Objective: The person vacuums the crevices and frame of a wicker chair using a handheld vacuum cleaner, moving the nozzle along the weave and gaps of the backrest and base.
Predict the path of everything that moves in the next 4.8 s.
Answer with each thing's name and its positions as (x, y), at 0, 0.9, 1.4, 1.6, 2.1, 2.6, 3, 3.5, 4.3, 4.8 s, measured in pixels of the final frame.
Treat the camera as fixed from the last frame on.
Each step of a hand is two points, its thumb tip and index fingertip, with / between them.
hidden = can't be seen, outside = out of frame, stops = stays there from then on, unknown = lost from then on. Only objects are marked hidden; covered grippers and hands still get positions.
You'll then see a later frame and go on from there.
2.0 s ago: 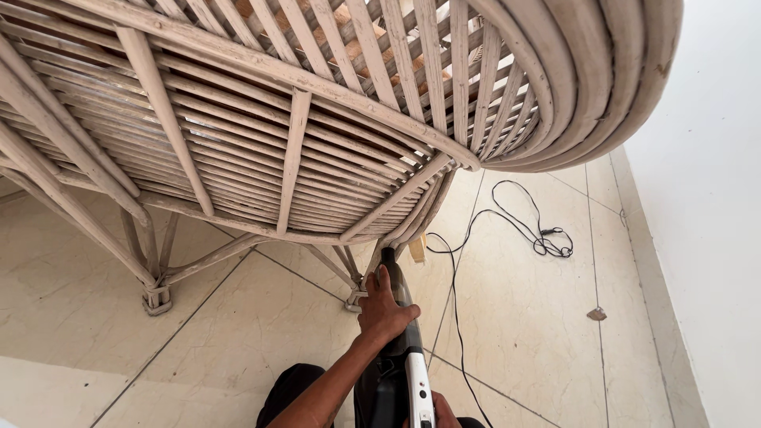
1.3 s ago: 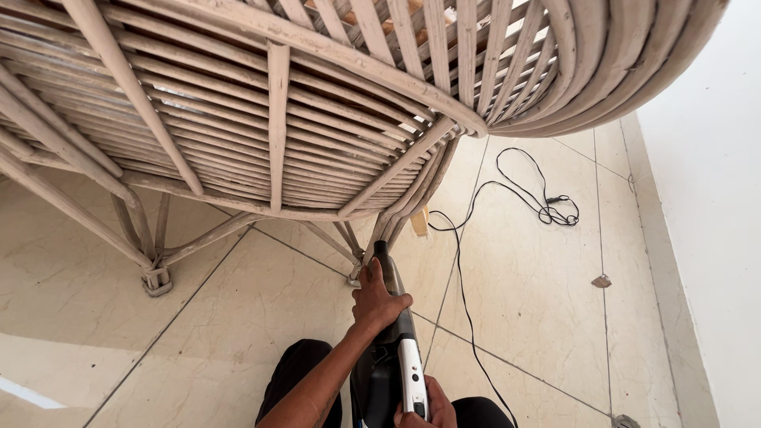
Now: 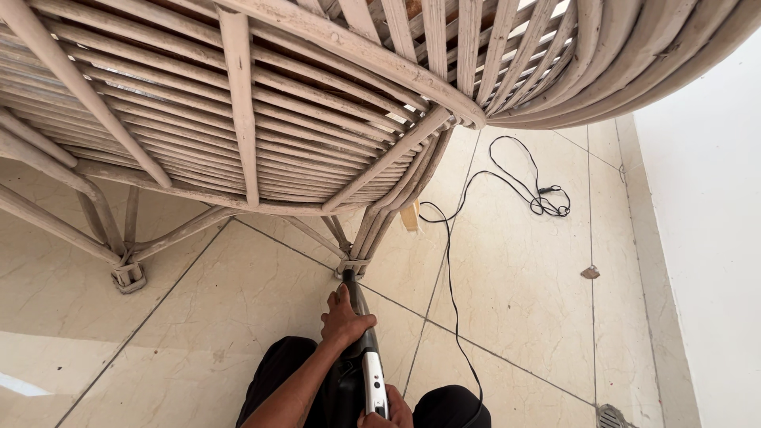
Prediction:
black and silver handheld vacuum cleaner: (360, 351) (365, 351) (377, 349) (381, 348) (395, 347) (415, 344) (432, 341) (465, 327) (517, 333) (543, 355)
left hand: (374, 323)/(340, 283) (381, 324)/(351, 282) (394, 320)/(363, 274) (398, 317)/(365, 270) (414, 308)/(377, 254) (439, 298)/(396, 233) (461, 289)/(412, 218) (498, 267)/(446, 185) (563, 269)/(520, 166) (602, 290)/(553, 177)
right hand: (372, 408)/(370, 387) (373, 410)/(372, 387) (384, 414)/(386, 386) (388, 420)/(390, 388) outside/(403, 392) outside/(425, 395) outside/(446, 389) outside/(478, 381) outside/(523, 391) outside/(545, 414)

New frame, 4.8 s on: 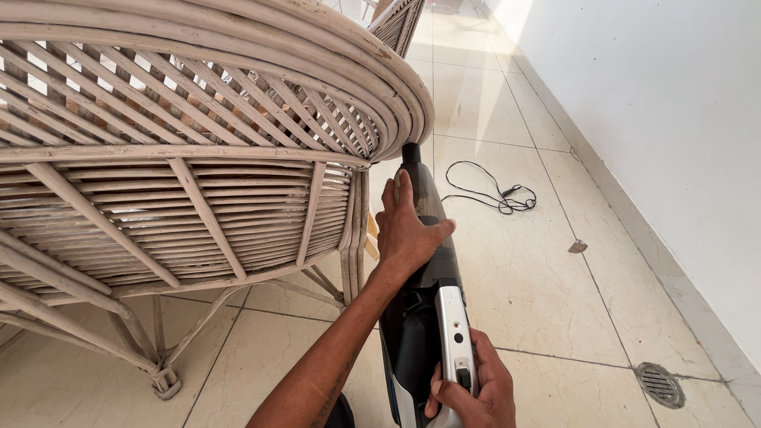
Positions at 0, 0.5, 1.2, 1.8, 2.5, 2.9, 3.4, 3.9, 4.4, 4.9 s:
black and silver handheld vacuum cleaner: (428, 285) (435, 291) (433, 298) (430, 307) (425, 318) (404, 327) (357, 335) (287, 337) (210, 352) (147, 368)
left hand: (452, 230)/(400, 175) (462, 229)/(404, 171) (462, 229)/(396, 161) (457, 223)/(379, 150) (452, 231)/(365, 154) (428, 230)/(328, 146) (377, 222)/(251, 132) (296, 211)/(136, 118) (205, 215)/(14, 126) (132, 215)/outside
right hand: (441, 378)/(451, 328) (452, 398)/(464, 339) (459, 419)/(469, 346) outside/(469, 357) outside/(469, 377) outside/(454, 387) outside/(421, 391) outside/(364, 386) outside/(309, 400) outside/(255, 411)

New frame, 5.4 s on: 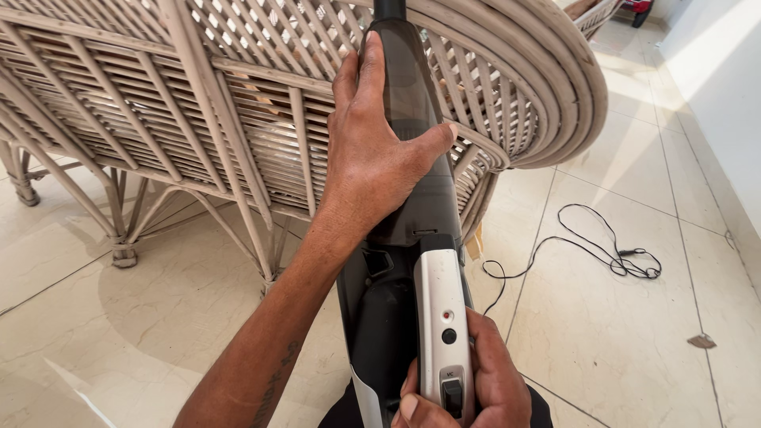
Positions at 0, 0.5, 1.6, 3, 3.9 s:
black and silver handheld vacuum cleaner: (408, 235) (465, 253) (550, 288) (542, 288) (513, 272)
left hand: (446, 132)/(367, 39) (516, 164)/(446, 63) (620, 215)/(565, 124) (589, 235)/(550, 172) (543, 228)/(510, 179)
right hand: (405, 377)/(445, 309) (456, 402)/(490, 334) (523, 419)/(569, 362) (537, 384)/(566, 346) (521, 348)/(533, 319)

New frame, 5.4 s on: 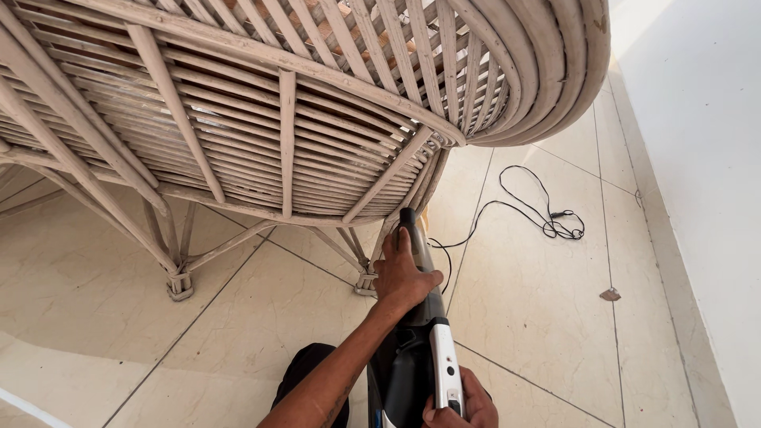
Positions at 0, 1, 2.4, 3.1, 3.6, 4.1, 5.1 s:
black and silver handheld vacuum cleaner: (419, 325) (403, 328) (449, 318) (459, 299) (454, 316) (461, 326) (448, 342)
left hand: (439, 283)/(400, 229) (419, 295)/(386, 251) (465, 263)/(417, 203) (492, 251)/(445, 180) (485, 270)/(447, 180) (511, 273)/(469, 151) (524, 277)/(480, 123)
right hand: (436, 404)/(441, 367) (421, 395)/(419, 367) (481, 421)/(465, 371) (475, 386)/(484, 343) (478, 396)/(494, 365) outside/(501, 390) outside/(473, 410)

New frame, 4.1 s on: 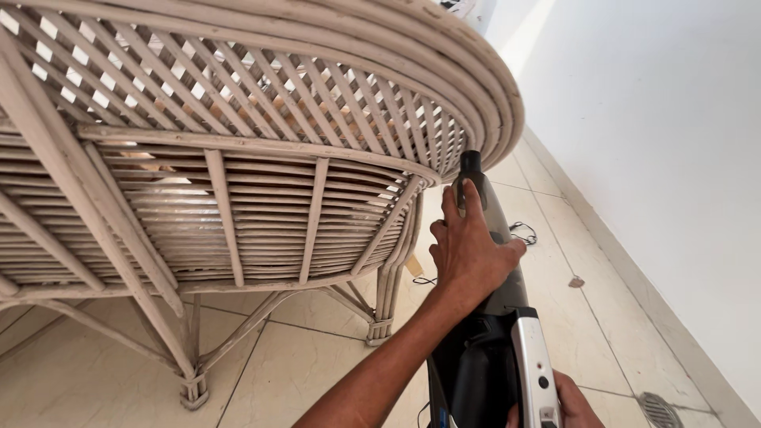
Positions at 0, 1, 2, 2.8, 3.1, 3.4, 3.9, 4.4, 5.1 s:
black and silver handheld vacuum cleaner: (491, 313) (492, 319) (482, 338) (460, 319) (418, 312) (368, 294) (309, 332) (231, 341) (82, 386)
left hand: (519, 252)/(463, 183) (532, 245)/(473, 163) (520, 243)/(451, 156) (514, 243)/(434, 132) (480, 241)/(401, 119) (417, 237)/(334, 101) (358, 252)/(276, 120) (295, 218)/(190, 82) (128, 209)/outside
right hand: (531, 405)/(532, 364) outside/(520, 383) outside/(517, 419) outside/(498, 393) outside/(454, 371) (389, 408)/(396, 343) outside/(346, 380) outside/(256, 410) outside

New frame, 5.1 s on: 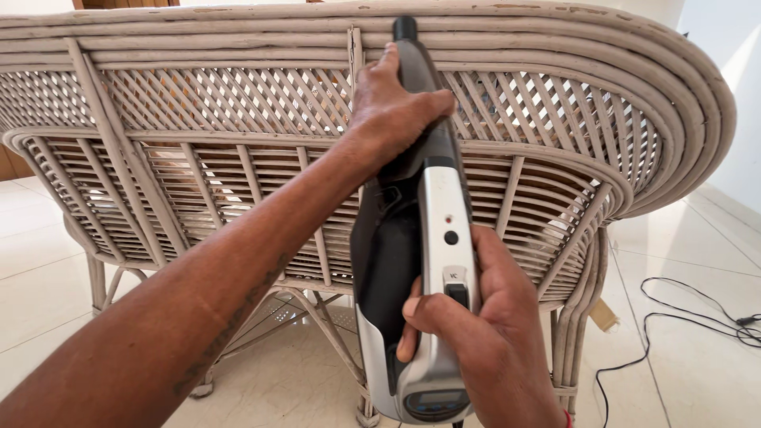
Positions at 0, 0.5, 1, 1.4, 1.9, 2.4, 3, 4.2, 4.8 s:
black and silver handheld vacuum cleaner: (415, 204) (378, 195) (385, 193) (391, 214) (401, 246) (419, 260) (422, 286) (420, 307) (416, 319)
left hand: (444, 112)/(381, 52) (400, 102)/(351, 50) (407, 107)/(355, 50) (410, 127)/(349, 79) (425, 164)/(355, 116) (428, 187)/(368, 142) (425, 221)/(363, 179) (423, 249)/(373, 219) (421, 263)/(371, 236)
right hand: (419, 304)/(419, 251) (382, 292)/(384, 240) (392, 289)/(391, 242) (396, 308)/(394, 250) (421, 353)/(424, 280) (453, 363)/(466, 294) (463, 390)/(467, 325) (452, 394)/(456, 337) (448, 403)/(451, 358)

